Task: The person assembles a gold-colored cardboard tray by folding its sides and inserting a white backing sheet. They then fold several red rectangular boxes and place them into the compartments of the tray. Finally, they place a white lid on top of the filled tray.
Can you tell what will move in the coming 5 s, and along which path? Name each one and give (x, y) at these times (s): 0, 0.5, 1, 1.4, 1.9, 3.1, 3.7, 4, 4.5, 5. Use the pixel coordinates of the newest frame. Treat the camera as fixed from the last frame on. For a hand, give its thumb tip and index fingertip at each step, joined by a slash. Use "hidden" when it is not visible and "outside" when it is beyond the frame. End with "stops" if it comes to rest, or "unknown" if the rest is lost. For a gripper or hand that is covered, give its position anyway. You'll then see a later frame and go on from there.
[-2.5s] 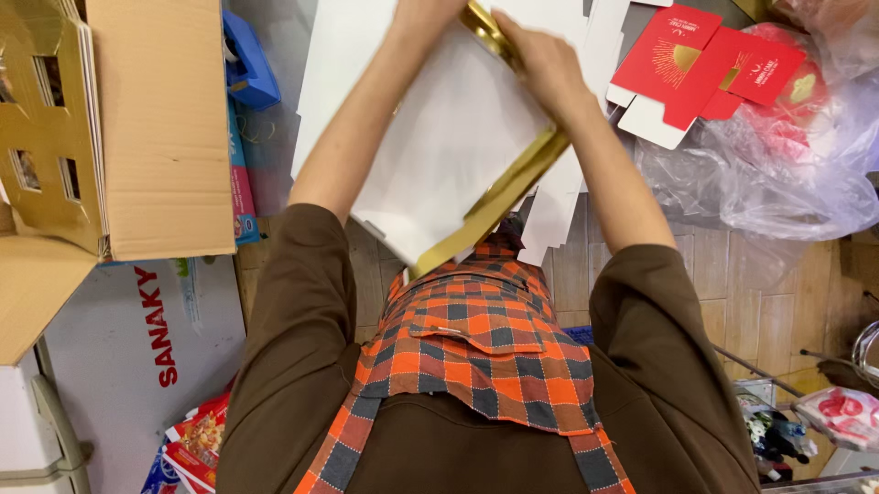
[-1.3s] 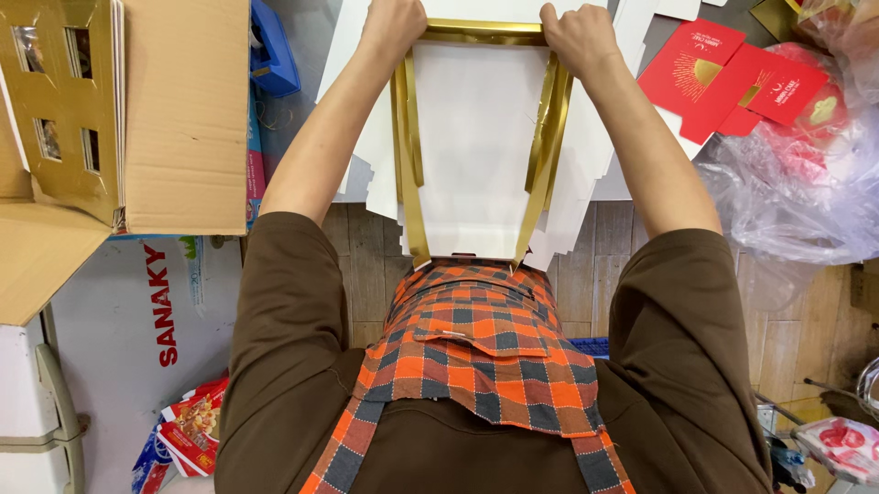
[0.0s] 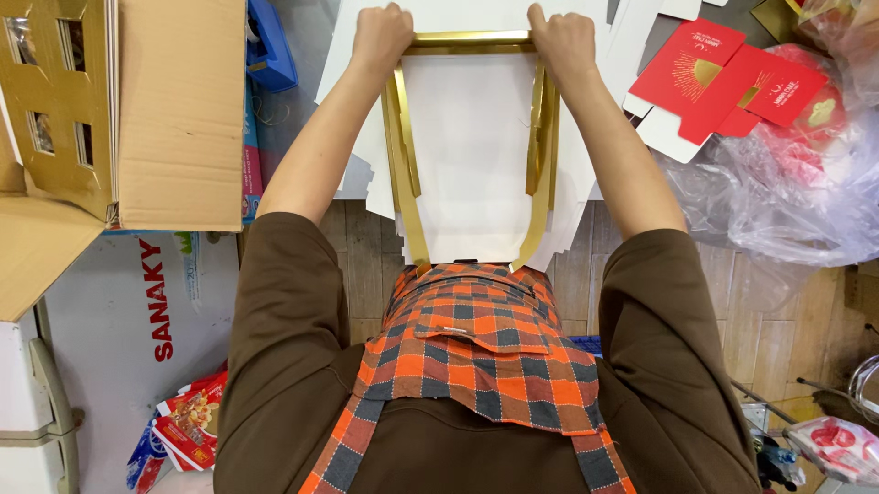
gold cardboard tray with white base: (474, 123) (478, 117) (481, 112) (484, 112) (478, 95) (478, 97) (487, 103) (500, 104) (499, 97) (510, 99)
left hand: (382, 35)/(390, 29) (398, 38)/(389, 22) (413, 167)/(432, 129) (424, 185)/(412, 176) (442, 148)/(452, 112) (432, 169)/(429, 158) (409, 183)/(398, 187) (414, 162)/(412, 155) (392, 139)/(388, 123) (443, 169)/(430, 144)
right hand: (555, 36)/(546, 20) (570, 39)/(568, 33) (557, 145)/(565, 101) (537, 206)/(545, 201) (512, 142)/(518, 145) (489, 159)/(496, 157) (499, 165)/(504, 162) (592, 127)/(614, 90) (567, 153)/(609, 139) (602, 137)/(642, 114)

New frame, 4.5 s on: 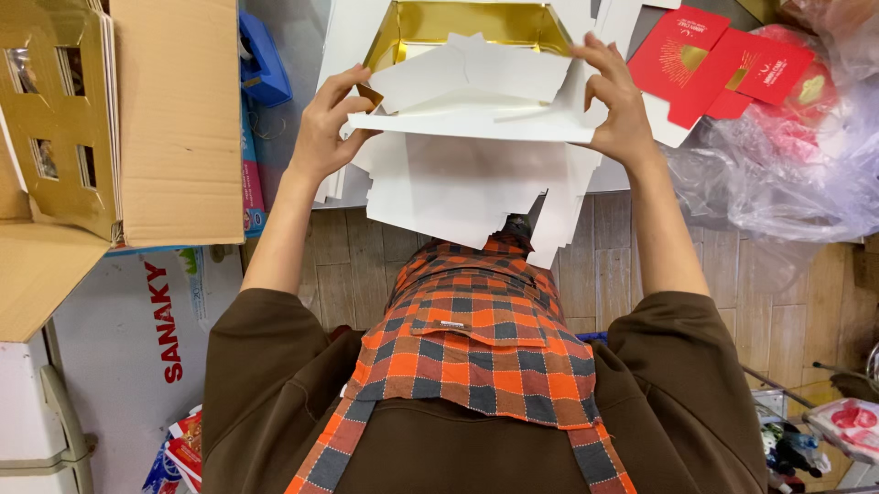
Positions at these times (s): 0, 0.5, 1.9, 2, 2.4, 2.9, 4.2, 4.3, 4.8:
gold cardboard tray with white base: (478, 75) (492, 82) (446, 146) (443, 146) (439, 158) (437, 135) (484, 138) stops
left hand: (378, 124)/(372, 107) (431, 155)/(417, 132) (499, 144)/(498, 124) (476, 131)/(497, 129) (523, 136)/(497, 116) (516, 126)/(506, 106) (418, 113)/(416, 76) (419, 114)/(416, 77) (414, 126)/(411, 78)
right hand: (549, 128)/(589, 110) (585, 114)/(623, 89) (502, 146)/(530, 118) (500, 150)/(528, 120) (497, 161)/(517, 133) (500, 163)/(515, 123) (454, 43)/(459, 39) (455, 46)/(459, 39) (471, 63)/(464, 19)

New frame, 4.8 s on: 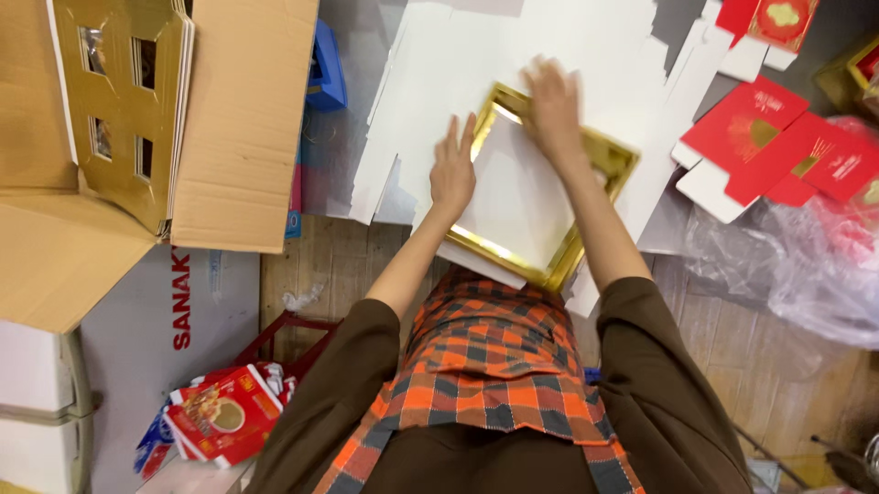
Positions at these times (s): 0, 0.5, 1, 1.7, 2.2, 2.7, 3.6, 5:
gold cardboard tray with white base: (533, 189) (511, 196) (509, 193) (509, 192) (511, 192) (510, 192) (504, 198) (513, 125)
left hand: (457, 165)/(463, 119) (547, 131)/(560, 96) (565, 121)/(559, 112) (563, 120)/(552, 118) (565, 117)/(555, 114) (565, 115)/(554, 115) (448, 257)/(417, 236) (120, 138)/(104, 116)
right hand: (526, 112)/(529, 70) (578, 154)/(589, 123) (569, 158)/(579, 122) (570, 159)/(579, 124) (571, 159)/(579, 124) (569, 161)/(580, 125) (578, 237)/(583, 231) (486, 236)/(484, 220)

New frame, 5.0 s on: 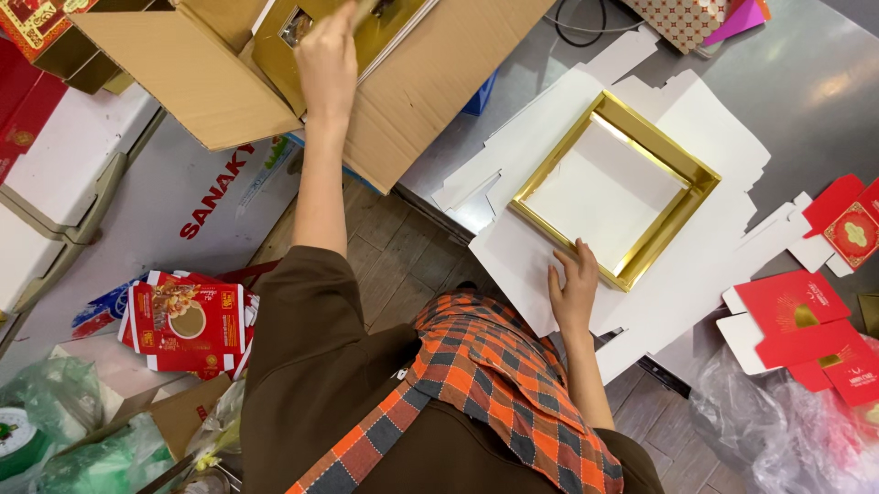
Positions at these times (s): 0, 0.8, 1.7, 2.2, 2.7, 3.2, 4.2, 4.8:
gold four-window divider insert: (350, 16) (536, 258) (583, 276) (609, 287) (572, 259) (591, 228) (552, 271) (564, 262)
left hand: (348, 18)/outside (608, 249)/(645, 176) (605, 258)/(593, 232) (577, 226)/(574, 208) (657, 243)/(651, 201) (629, 261)/(688, 192) (615, 221)/(603, 204) (584, 190)/(573, 167)
right hand: (551, 268)/(557, 254) (615, 280)/(612, 253) (685, 274)/(676, 268) (725, 283)/(710, 280) (607, 259)/(635, 216) (638, 265)/(630, 241) (682, 251)/(680, 255) (684, 253)/(680, 257)

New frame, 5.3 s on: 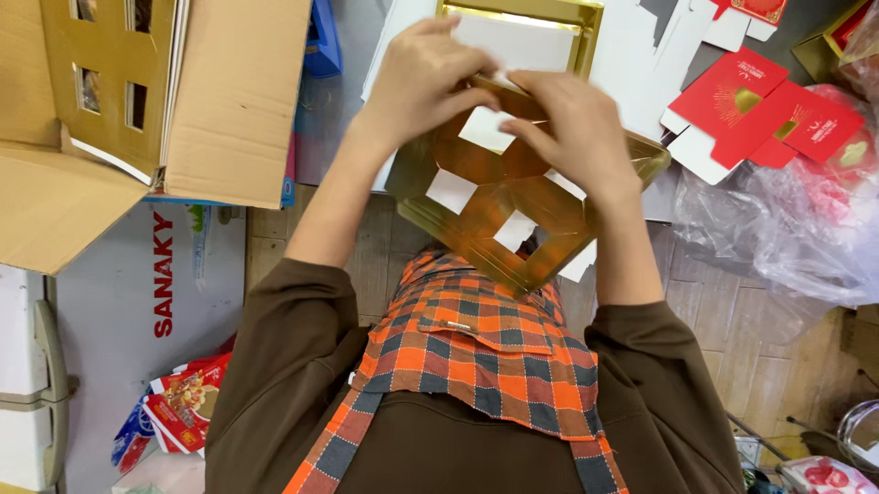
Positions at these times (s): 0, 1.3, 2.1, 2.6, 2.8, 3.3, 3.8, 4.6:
gold four-window divider insert: (508, 181) (467, 208) (479, 214) (465, 135) (419, 184) (478, 197) (485, 195) (487, 195)
left hand: (495, 92)/(488, 58) (535, 155)/(527, 121) (470, 141)/(456, 123) (443, 42)/(421, 10) (491, 96)/(473, 62) (529, 172)/(511, 126) (504, 154)/(519, 129) (504, 162)/(497, 138)
right hand: (503, 124)/(519, 76) (578, 127)/(571, 137) (603, 131)/(591, 143) (608, 145)/(600, 160) (561, 177)/(555, 128) (543, 154)/(564, 130) (584, 135)/(584, 138) (539, 155)/(551, 144)

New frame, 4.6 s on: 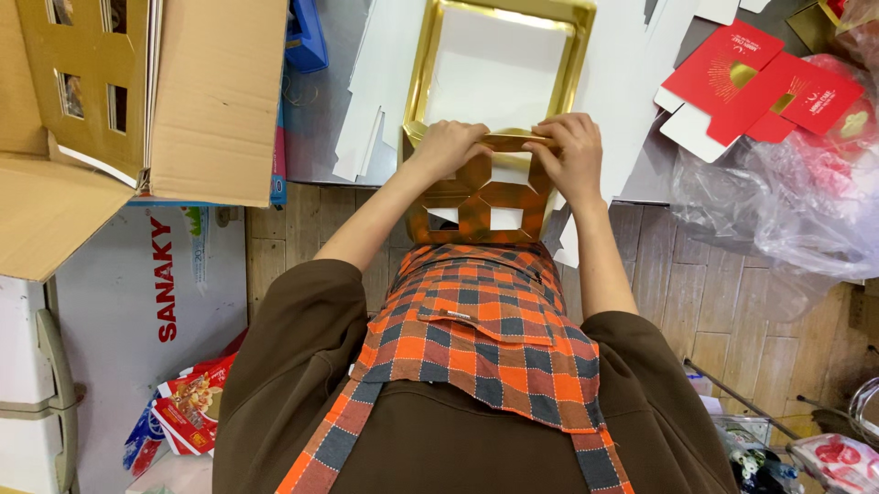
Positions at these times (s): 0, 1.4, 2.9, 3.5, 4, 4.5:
gold four-window divider insert: (478, 188) (502, 154) (482, 181) (516, 125) (473, 110) (485, 173)
left hand: (494, 154)/(486, 130) (458, 83)/(447, 63) (526, 92)/(516, 96) (549, 134)/(511, 89) (494, 111)/(493, 105) (530, 181)/(524, 187)
right hand: (528, 144)/(539, 132) (591, 111)/(596, 115) (569, 133)/(572, 125) (587, 149)/(596, 137) (532, 188)/(523, 183) (571, 135)/(587, 138)

